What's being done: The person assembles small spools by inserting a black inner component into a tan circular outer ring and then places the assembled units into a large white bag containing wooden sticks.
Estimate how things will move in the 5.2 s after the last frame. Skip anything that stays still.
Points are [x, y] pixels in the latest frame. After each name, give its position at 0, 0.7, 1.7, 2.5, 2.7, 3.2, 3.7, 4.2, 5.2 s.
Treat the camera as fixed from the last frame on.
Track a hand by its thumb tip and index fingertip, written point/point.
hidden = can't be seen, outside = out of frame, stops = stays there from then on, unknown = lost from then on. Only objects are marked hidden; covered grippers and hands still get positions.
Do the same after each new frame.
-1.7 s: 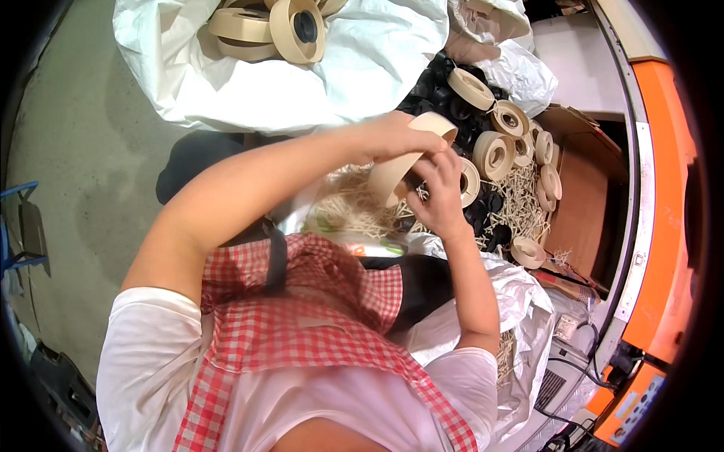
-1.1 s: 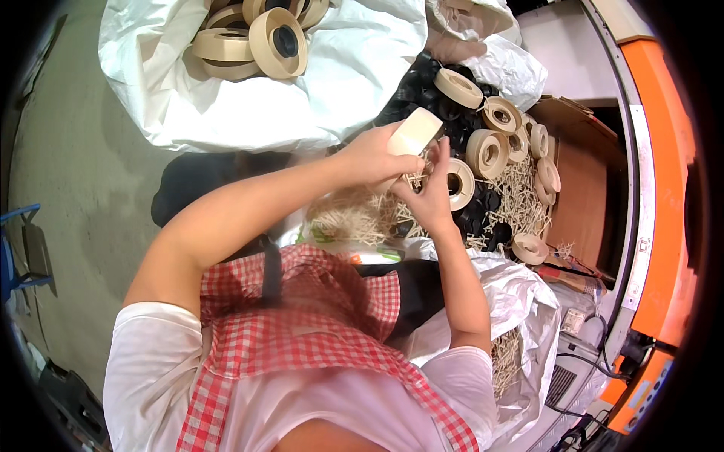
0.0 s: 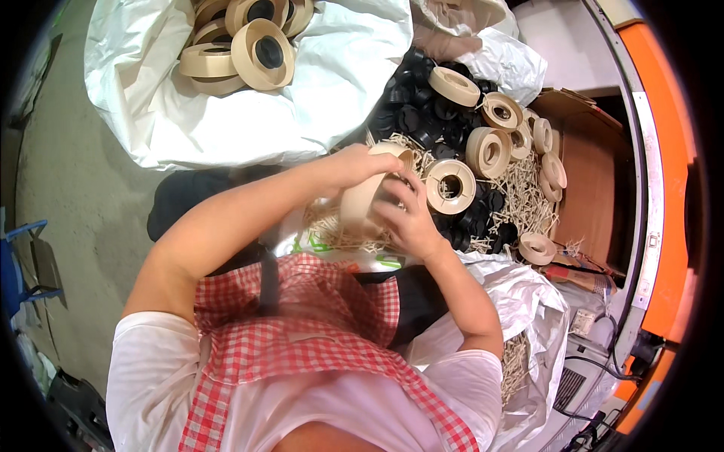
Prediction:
tan plastic ring: [373, 186] [373, 201] [389, 164] [205, 29] stops
tan plastic ring: [449, 186] [449, 186] [449, 186] [417, 137] [399, 141] [395, 149] [389, 150] [398, 148] [395, 147]
black round cap: [391, 194] [392, 202] hidden [204, 20] stops
black round cap: hidden hidden hidden hidden hidden hidden hidden [437, 196] [387, 75]
left hand: [395, 164]/[394, 174] [396, 171]/[395, 182] [393, 182]/[389, 160] [390, 144]/[385, 130] [382, 146]/[369, 124] [386, 144]/[373, 122] [392, 149]/[381, 126] [410, 170]/[405, 137] [409, 176]/[407, 137]
right hand: [382, 213]/[381, 191] [390, 219]/[385, 207] [396, 178]/[392, 176] [448, 171]/[428, 162] [406, 228]/[407, 226] [399, 237]/[402, 229] [372, 228]/[380, 215] [444, 192]/[448, 183] [423, 156]/[404, 155]

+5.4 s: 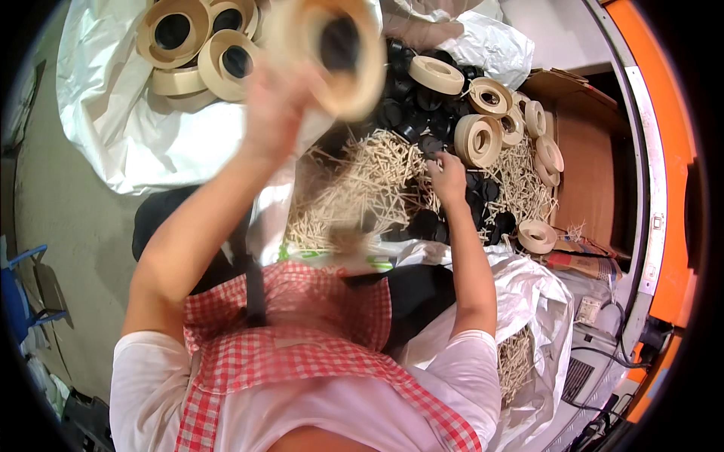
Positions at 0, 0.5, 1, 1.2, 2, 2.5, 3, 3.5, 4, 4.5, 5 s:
tan plastic ring: [330, 51] [243, 44] stops
tan plastic ring: [482, 141] [476, 137] [364, 134] [366, 131] [362, 158] [373, 156] [166, 44] stops
tan plastic ring: [464, 138] [464, 138] [464, 138] [464, 138] [464, 138] [464, 138] [464, 138] [366, 143] [355, 127] [367, 171] [368, 170]
black round cap: [338, 44] [248, 37] stops
black round cap: hidden hidden hidden hidden hidden hidden hidden hidden [384, 207] [396, 165] [396, 176]
left hand: [306, 74]/[308, 57] [361, 124]/[358, 115] [386, 154]/[370, 118] [379, 162]/[362, 109] [385, 180]/[391, 158] [387, 186]/[390, 148] [309, 70]/[311, 58] [381, 143]/[370, 122] [374, 142]/[358, 112] [382, 175]/[381, 146] [380, 182]/[391, 158]
right hand: [429, 164]/[438, 154] [474, 153]/[479, 150] [392, 180]/[401, 178] [361, 219]/[376, 215] [377, 176]/[391, 147] [383, 171]/[399, 149] [442, 156]/[448, 151] [404, 167]/[404, 161] [381, 219]/[385, 216] [396, 189]/[401, 190] [380, 187]/[397, 170]

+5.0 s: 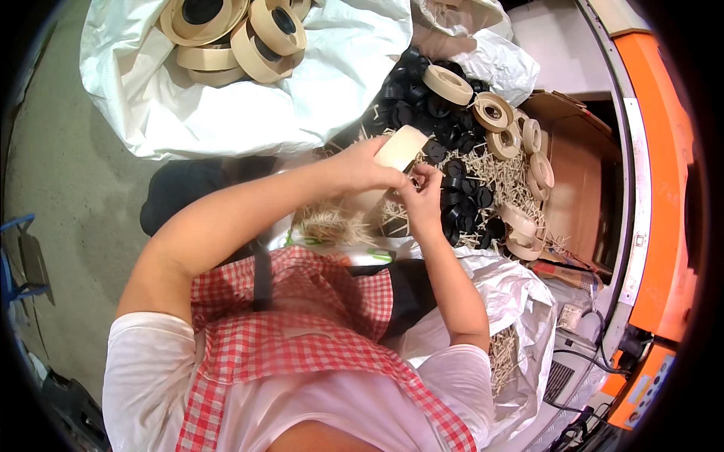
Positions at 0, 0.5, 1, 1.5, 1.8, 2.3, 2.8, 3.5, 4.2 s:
tan plastic ring: [393, 162] [382, 189] [374, 192] [396, 164] [343, 12] [314, 5] stops
tan plastic ring: [517, 219] [517, 219] [517, 219] [517, 219] [470, 235] [416, 154] [393, 131] [390, 160] [402, 158]
black round cap: [412, 172] [397, 200] [378, 129] [351, 48] [334, 2] hidden hidden outside outside
black round cap: hidden hidden hidden hidden hidden hidden [406, 197] [402, 171] [409, 169]
left hand: [404, 174]/[412, 154] [398, 185]/[402, 182] [395, 200]/[397, 178] [398, 198]/[400, 166] [357, 52]/[352, 43] [405, 144]/[400, 125] [402, 142]/[399, 118] [406, 167]/[407, 149] [402, 183]/[406, 163]
right hand: [397, 180]/[411, 167] [381, 212]/[380, 195] [371, 212]/[380, 185] [402, 178]/[377, 178] [446, 227]/[464, 209] [427, 182]/[414, 174] [413, 208]/[412, 201] [392, 178]/[402, 150] [402, 172]/[405, 151]

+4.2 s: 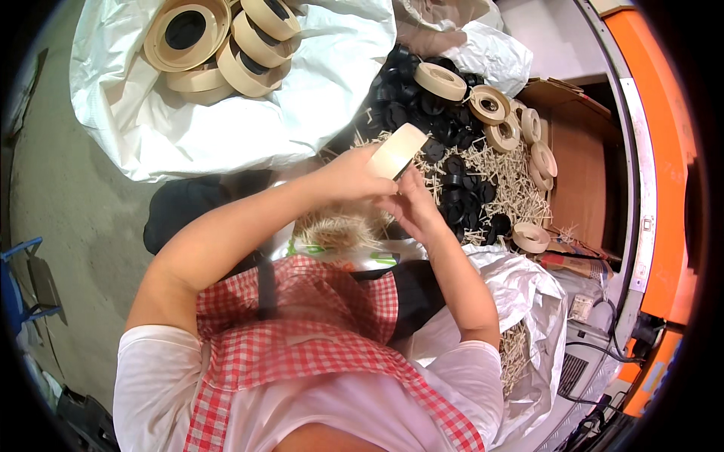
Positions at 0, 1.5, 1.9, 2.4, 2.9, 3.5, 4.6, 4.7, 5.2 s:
tan plastic ring: [391, 162] [383, 158] [387, 165] [390, 165] [378, 176] [387, 165] outside outside hidden
tan plastic ring: [440, 80] [440, 80] [440, 80] [440, 80] [440, 80] [440, 80] [440, 72] [438, 73] [458, 84]
black round cap: [403, 171] [395, 167] [395, 168] [396, 170] [381, 196] hidden hidden hidden hidden
left hand: [395, 186]/[398, 165] [391, 181]/[390, 163] [386, 189]/[387, 172] [393, 182]/[394, 167] [384, 179]/[379, 171] [392, 189]/[391, 165] [343, 89]/[337, 86] [351, 102]/[348, 99] [397, 163]/[392, 152]
right hand: [395, 174]/[398, 153] [385, 184]/[404, 152] [373, 193]/[393, 158] [384, 189]/[390, 167] [370, 205]/[380, 165] [383, 189]/[412, 150] [435, 101]/[446, 79] [438, 87]/[442, 65] [455, 113]/[468, 99]

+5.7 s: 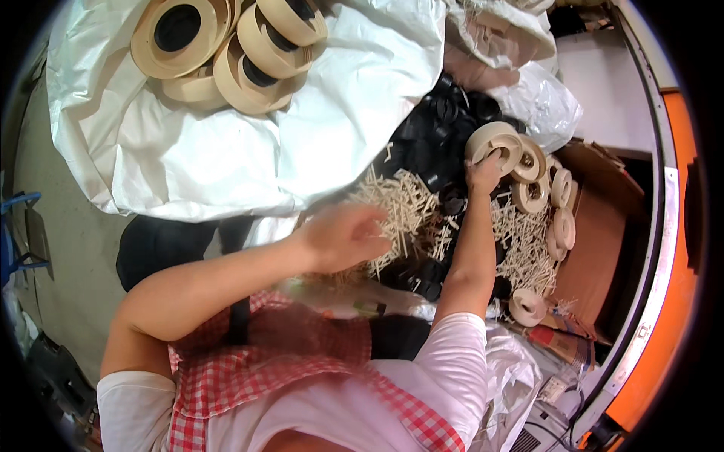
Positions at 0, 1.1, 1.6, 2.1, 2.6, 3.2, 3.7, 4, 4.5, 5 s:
tan plastic ring: [494, 148] [387, 216] [391, 251] [377, 281] [380, 274] [370, 290] [382, 271] [330, 319] [351, 300] [377, 281]
black round cap: hidden [389, 281] [388, 289] [387, 303] hidden hidden hidden hidden [359, 323] [306, 233]
left hand: [386, 244]/[383, 217] [409, 244]/[413, 202] [402, 276]/[409, 222] [389, 282]/[392, 255] [394, 285]/[406, 251] [388, 288]/[387, 261] [388, 279]/[391, 254] [390, 268]/[376, 266] [387, 268]/[387, 256] [383, 279]/[389, 254]
right hand: [471, 165]/[494, 150] [413, 259]/[422, 249] [415, 235]/[406, 211] [373, 273]/[394, 236] [381, 259]/[399, 231] [376, 267]/[384, 235] [370, 264]/[387, 238] [344, 288]/[350, 262] [355, 281]/[369, 255] [380, 266]/[373, 237]

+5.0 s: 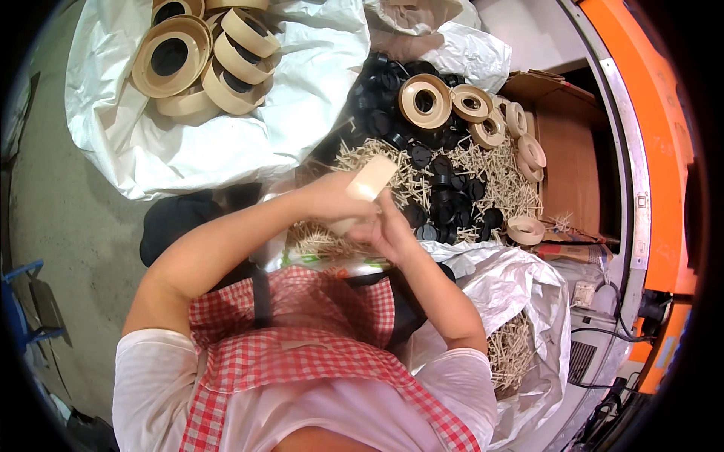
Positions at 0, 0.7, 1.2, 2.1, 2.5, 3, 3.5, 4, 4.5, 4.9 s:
tan plastic ring: [365, 189] [229, 32] stops
tan plastic ring: [425, 102] [421, 100] [360, 131] [361, 142] [360, 169] [365, 153] [360, 168] [370, 167] outside outside
black round cap: [304, 132] [226, 19] stops
black round cap: hidden hidden hidden [398, 196] [385, 181] [386, 164] [343, 106] [291, 45] outside hidden
left hand: [375, 207]/[374, 193] [321, 106]/[311, 95] [370, 143]/[367, 133] [375, 173]/[366, 136] [372, 182]/[377, 166] [384, 183]/[380, 152] [377, 188]/[383, 149] [378, 196]/[357, 144] [299, 87]/[290, 74] [334, 137]/[330, 120]
right hand: [370, 203]/[358, 189] [402, 131]/[407, 124] [382, 171]/[387, 162] [415, 198]/[418, 194] [407, 168]/[398, 164] [409, 156]/[399, 154] [369, 194]/[376, 158] [381, 179]/[382, 159] [492, 207]/[510, 199] [505, 248]/[507, 248]

